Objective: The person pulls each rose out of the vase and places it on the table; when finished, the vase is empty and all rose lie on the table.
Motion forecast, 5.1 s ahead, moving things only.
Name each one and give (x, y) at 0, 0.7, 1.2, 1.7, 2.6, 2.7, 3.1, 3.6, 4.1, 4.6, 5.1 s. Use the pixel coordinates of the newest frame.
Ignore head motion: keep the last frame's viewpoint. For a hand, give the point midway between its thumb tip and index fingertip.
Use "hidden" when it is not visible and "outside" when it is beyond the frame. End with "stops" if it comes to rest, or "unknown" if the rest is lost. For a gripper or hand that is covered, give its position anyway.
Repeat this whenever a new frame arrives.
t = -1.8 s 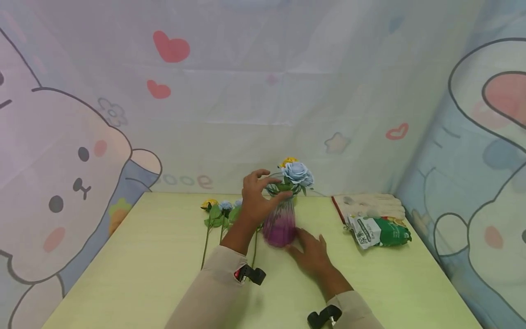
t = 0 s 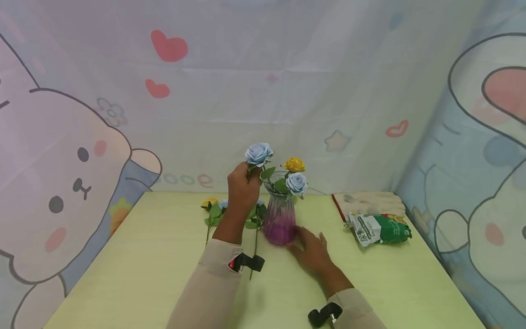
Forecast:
light blue rose: (259, 155) (238, 147) (232, 150) (229, 151) (212, 154) (209, 156) (190, 159) (174, 178) (161, 182) (182, 175) (190, 186)
left hand: (260, 167) (242, 165) (255, 177) (255, 175) (254, 173) (252, 173) (236, 172) (220, 178) (207, 182) (204, 196) (197, 212)

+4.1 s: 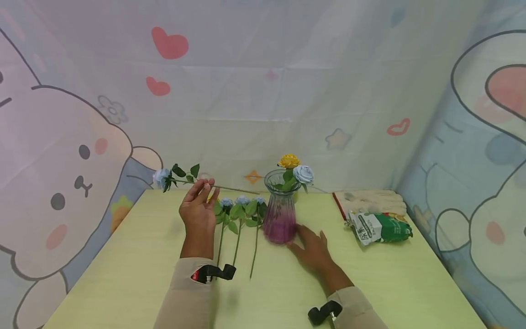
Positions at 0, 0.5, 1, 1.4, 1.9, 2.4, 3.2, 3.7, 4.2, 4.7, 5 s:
light blue rose: (163, 179) (183, 173) (191, 184) (194, 194) (199, 201) stops
left hand: (208, 179) (205, 194) (198, 210) (199, 217) (202, 221) (201, 222) (216, 205) (245, 196) (269, 188) (284, 184) (281, 182)

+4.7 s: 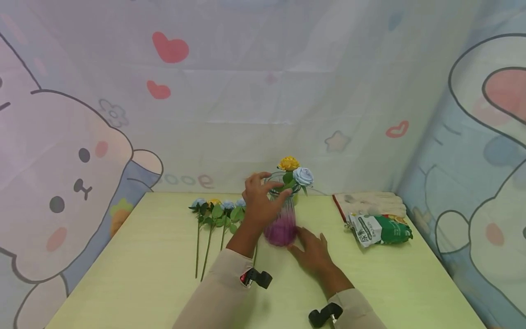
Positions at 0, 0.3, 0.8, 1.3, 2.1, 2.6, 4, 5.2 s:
light blue rose: (303, 177) (305, 177) (276, 177) (251, 177) (226, 165) (205, 153) (195, 173) (200, 182)
left hand: (284, 187) (281, 184) (262, 172) (255, 170) (257, 175) (246, 169) (236, 178) (211, 207)

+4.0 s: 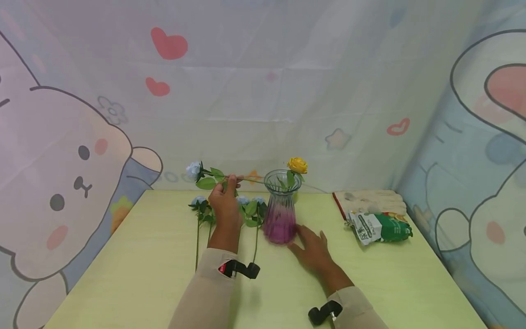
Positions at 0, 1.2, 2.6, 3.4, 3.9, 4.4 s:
light blue rose: (195, 171) (199, 180) (177, 198) (183, 203) (185, 203) (181, 204)
left hand: (236, 176) (211, 205) (185, 219) (184, 221) (186, 220) (190, 208)

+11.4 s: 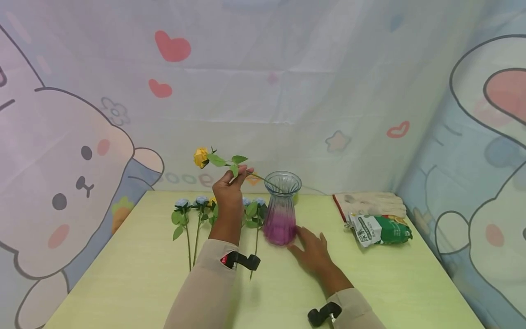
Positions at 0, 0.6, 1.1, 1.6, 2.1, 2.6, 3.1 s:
yellow rose: (202, 158) (187, 177) (198, 165) (193, 174) (164, 187) (165, 202) (174, 204)
left hand: (246, 169) (226, 176) (223, 187) (205, 201) (171, 214) (163, 224) (171, 226)

